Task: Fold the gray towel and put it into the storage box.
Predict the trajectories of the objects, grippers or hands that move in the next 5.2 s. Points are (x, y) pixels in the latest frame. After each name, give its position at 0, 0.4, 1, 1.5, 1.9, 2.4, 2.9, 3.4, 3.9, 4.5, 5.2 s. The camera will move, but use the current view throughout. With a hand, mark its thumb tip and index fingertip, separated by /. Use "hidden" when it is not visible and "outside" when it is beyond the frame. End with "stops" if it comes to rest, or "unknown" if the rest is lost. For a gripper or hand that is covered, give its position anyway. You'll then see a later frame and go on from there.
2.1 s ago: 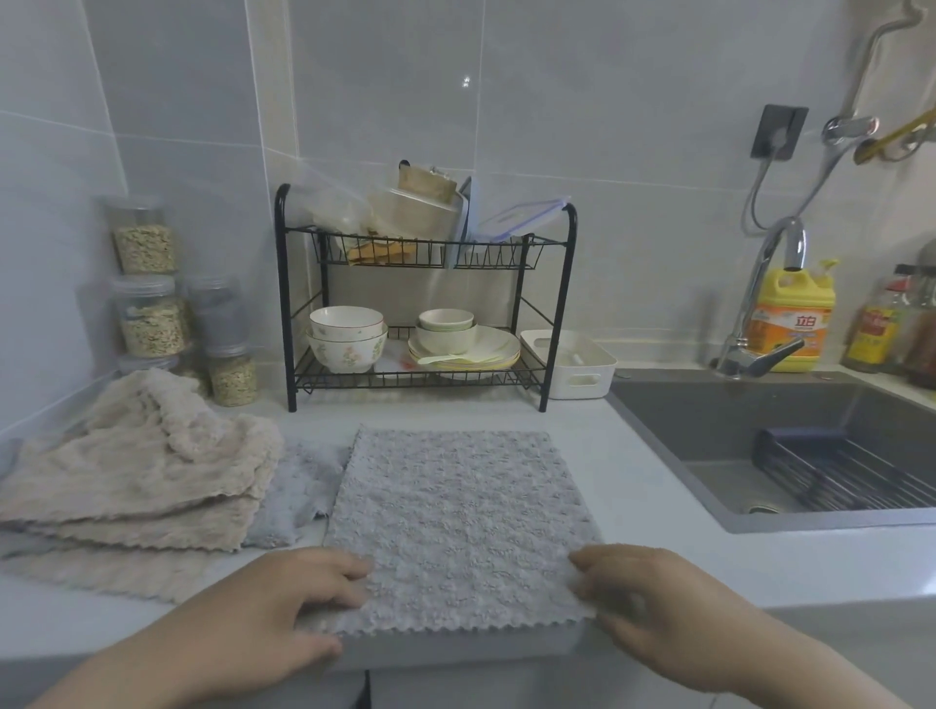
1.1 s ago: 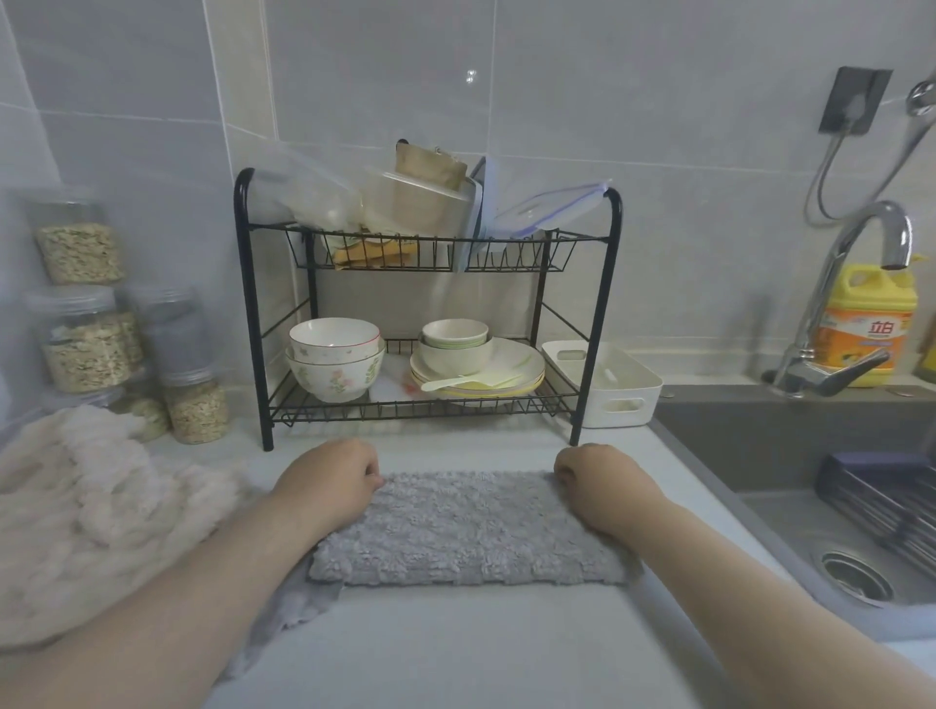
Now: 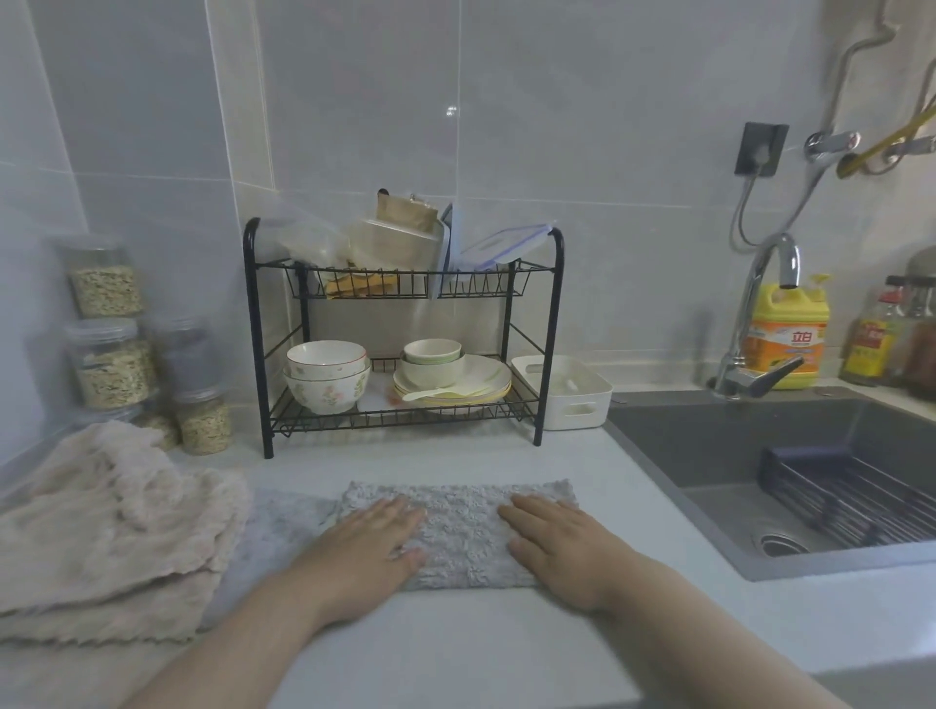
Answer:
gray textured towel: (462, 535) (473, 536) (467, 539) (423, 561) (386, 560) (384, 565) (402, 566) (435, 585) (429, 586) (443, 564) (455, 569)
left hand: (425, 546)/(426, 497) (458, 549)/(443, 502) (504, 586)/(486, 528) (408, 504)/(422, 494) (354, 542)/(363, 508) (333, 534)/(357, 466) (396, 568)/(389, 509) (417, 558)/(404, 571) (387, 540)/(394, 491) (400, 567)/(402, 538) (368, 558)/(379, 564)
right hand: (512, 541)/(498, 502) (573, 524)/(592, 532) (575, 496)/(575, 455) (452, 460)/(445, 440) (433, 546)/(415, 532) (421, 548)/(406, 515) (422, 554)/(426, 510) (468, 537)/(487, 531) (481, 577)/(526, 562) (481, 562)/(515, 550) (533, 560)/(535, 564)

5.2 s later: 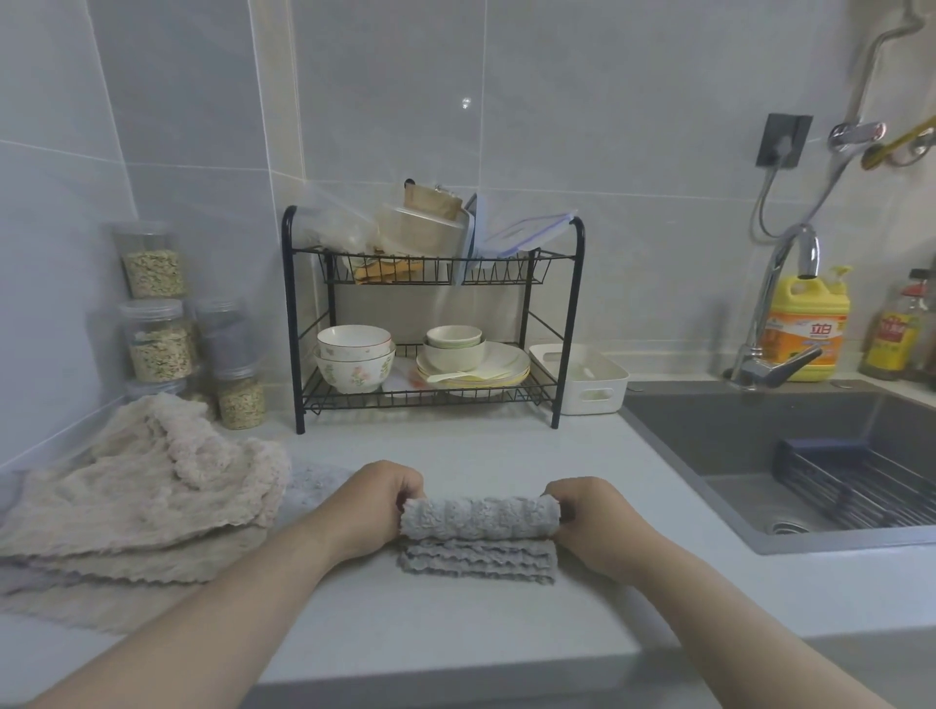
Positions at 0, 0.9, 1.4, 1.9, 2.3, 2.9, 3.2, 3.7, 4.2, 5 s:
gray textured towel: (480, 534) (482, 544) (479, 523) (467, 393) (492, 266) (683, 84) outside hidden hidden outside
left hand: (399, 522)/(409, 527) (466, 523)/(443, 553) (453, 540)/(439, 483) (435, 398)/(434, 376) (461, 261)/(453, 232) (670, 83)/(672, 129) outside unknown
right hand: (552, 528)/(554, 531) (527, 526)/(506, 535) (521, 533)/(527, 499) (513, 387)/(518, 361) (537, 277)/(545, 252) (730, 96)/(758, 94) outside unknown

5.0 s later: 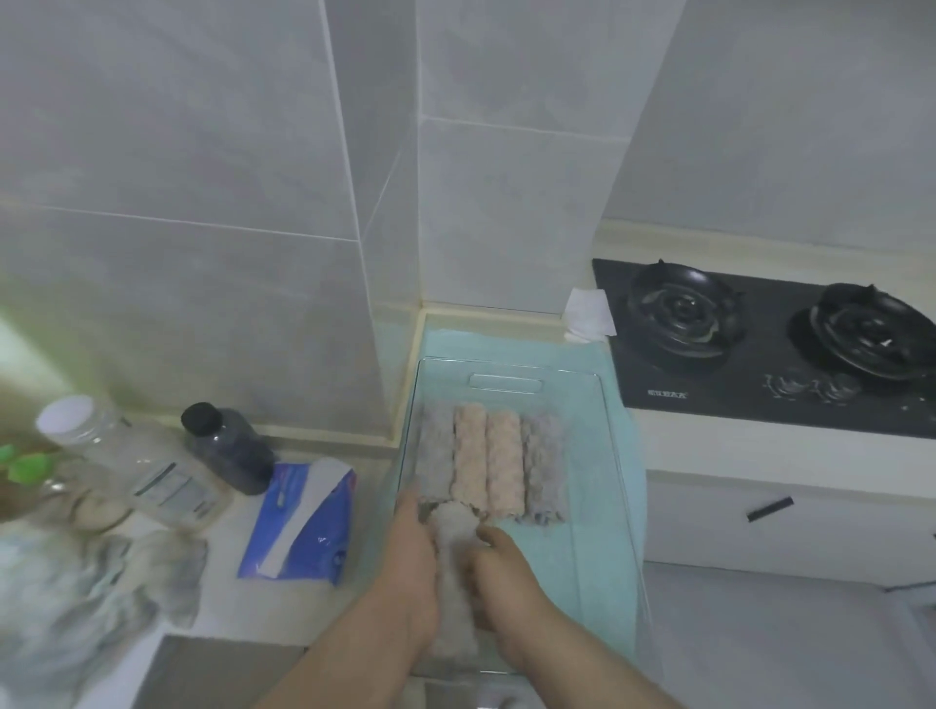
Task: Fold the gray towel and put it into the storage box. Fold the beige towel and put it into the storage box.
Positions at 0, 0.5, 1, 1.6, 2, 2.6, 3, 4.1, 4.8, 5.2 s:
gray textured towel: (453, 582) (443, 570) (420, 577) (420, 580) (444, 588) hidden hidden hidden hidden hidden
left hand: (423, 481)/(463, 517) (426, 486)/(466, 506) (340, 521)/(388, 520) (333, 506)/(386, 520) (294, 566)/(366, 549) unknown
right hand: (458, 550)/(452, 533) (473, 503)/(437, 524) (464, 496)/(425, 520) (457, 492)/(421, 535) (468, 505)/(456, 526) unknown

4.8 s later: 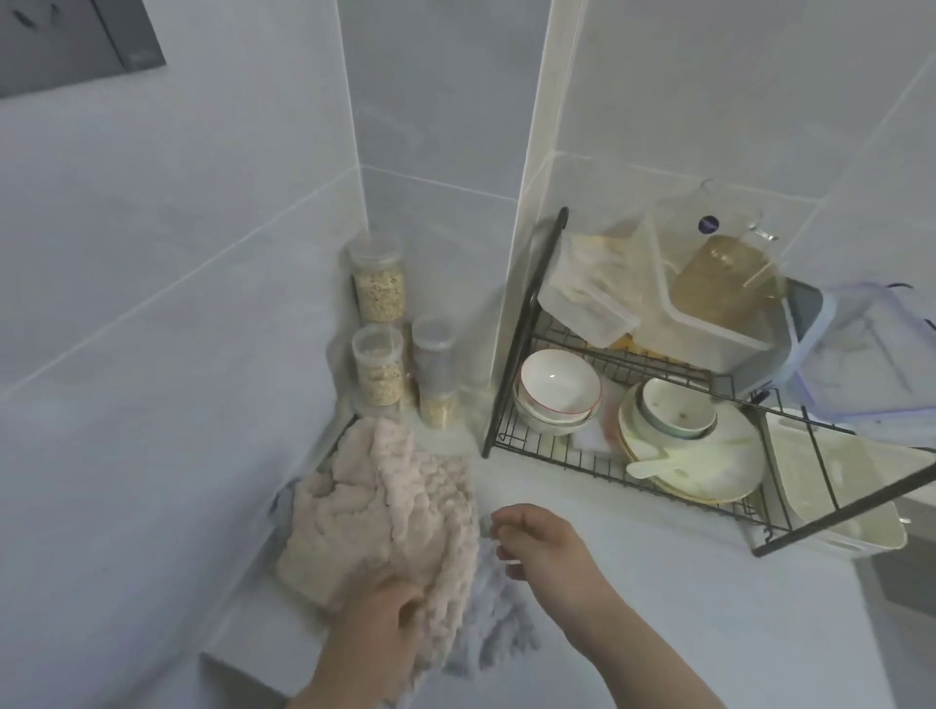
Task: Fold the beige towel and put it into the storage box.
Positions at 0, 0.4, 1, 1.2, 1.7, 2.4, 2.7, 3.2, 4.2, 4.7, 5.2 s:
beige textured towel: (395, 519) (401, 524) (455, 502) (556, 545) (724, 668) (658, 708) (641, 663) (636, 652) outside outside outside
left hand: (421, 595)/(421, 604) (378, 491)/(382, 492) (427, 463)/(417, 456) (563, 493)/(536, 467) (698, 658)/(639, 592) outside/(623, 636) (602, 551)/(598, 530) (582, 522)/(587, 531) outside outside/(602, 705) outside/(613, 647)
right hand: (507, 535)/(488, 533) (435, 483)/(420, 434) (539, 470)/(547, 482) (672, 542)/(685, 559) (847, 707)/outside outside/(719, 673) (780, 610)/(791, 619) (734, 616)/(753, 635) outside outside outside

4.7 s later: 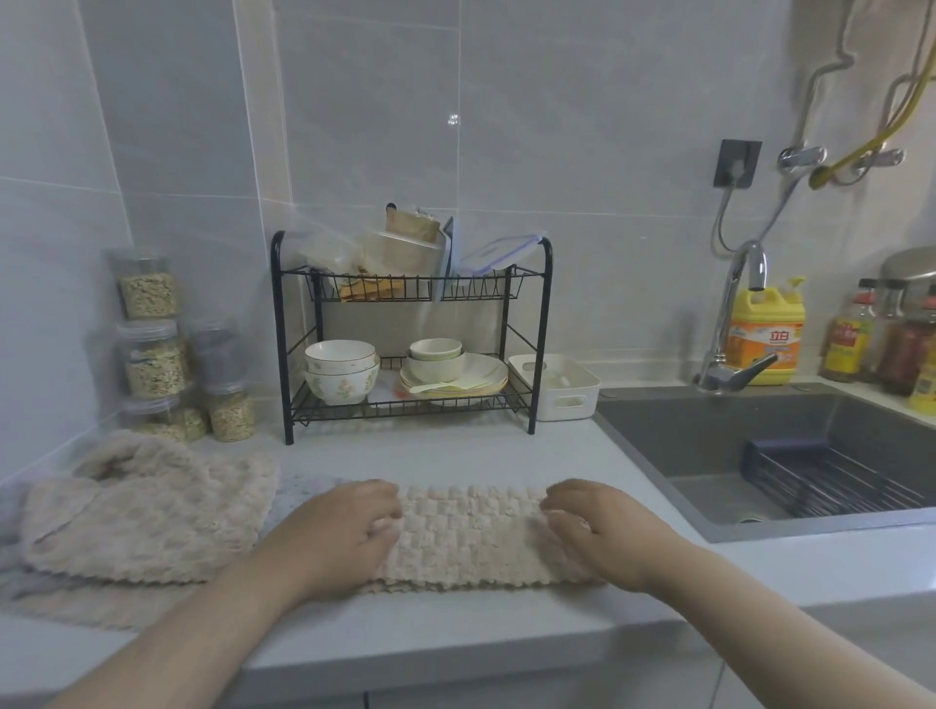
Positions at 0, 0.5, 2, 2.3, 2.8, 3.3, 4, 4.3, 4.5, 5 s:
beige textured towel: (468, 538) (468, 537) (409, 532) (410, 539) (417, 537) (438, 543) (438, 526) (437, 543) (438, 546) (437, 529)
left hand: (404, 517)/(411, 512) (438, 543)/(418, 484) (379, 510)/(379, 491) (392, 505)/(393, 458) (404, 545)/(398, 491) (403, 515)/(391, 475) (387, 520)/(378, 520) (365, 526)/(385, 534) (393, 509)/(367, 539) (408, 541)/(391, 507)
right hand: (548, 509)/(536, 504) (534, 500)/(540, 490) (441, 512)/(429, 488) (438, 496)/(430, 463) (455, 493)/(476, 519) (467, 507)/(450, 490) (481, 522)/(476, 500) (503, 536)/(480, 535) (497, 522)/(501, 539) (475, 534)/(483, 510)

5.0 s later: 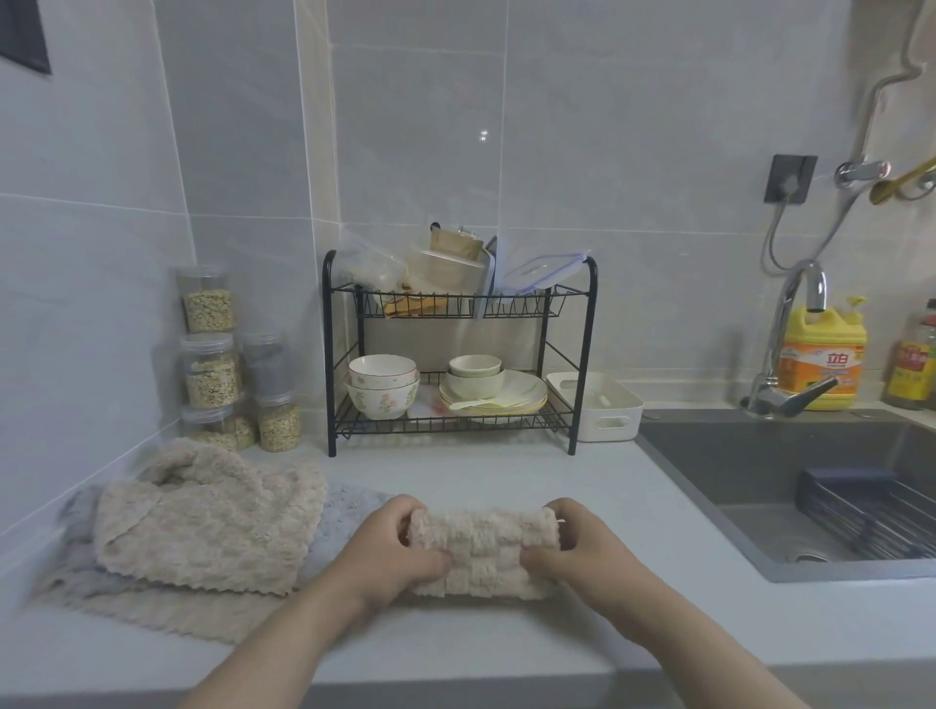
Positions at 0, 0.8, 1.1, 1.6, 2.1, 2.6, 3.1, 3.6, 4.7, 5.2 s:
beige textured towel: (484, 553) (489, 395) (505, 308) (599, 185) outside hidden hidden hidden hidden hidden
left hand: (456, 564)/(438, 527) (472, 408)/(445, 389) (473, 294)/(460, 290) (562, 188)/(548, 168) outside unknown
right hand: (523, 560)/(531, 535) (531, 391)/(533, 387) (547, 327)/(552, 298) (653, 188)/(663, 169) outside unknown

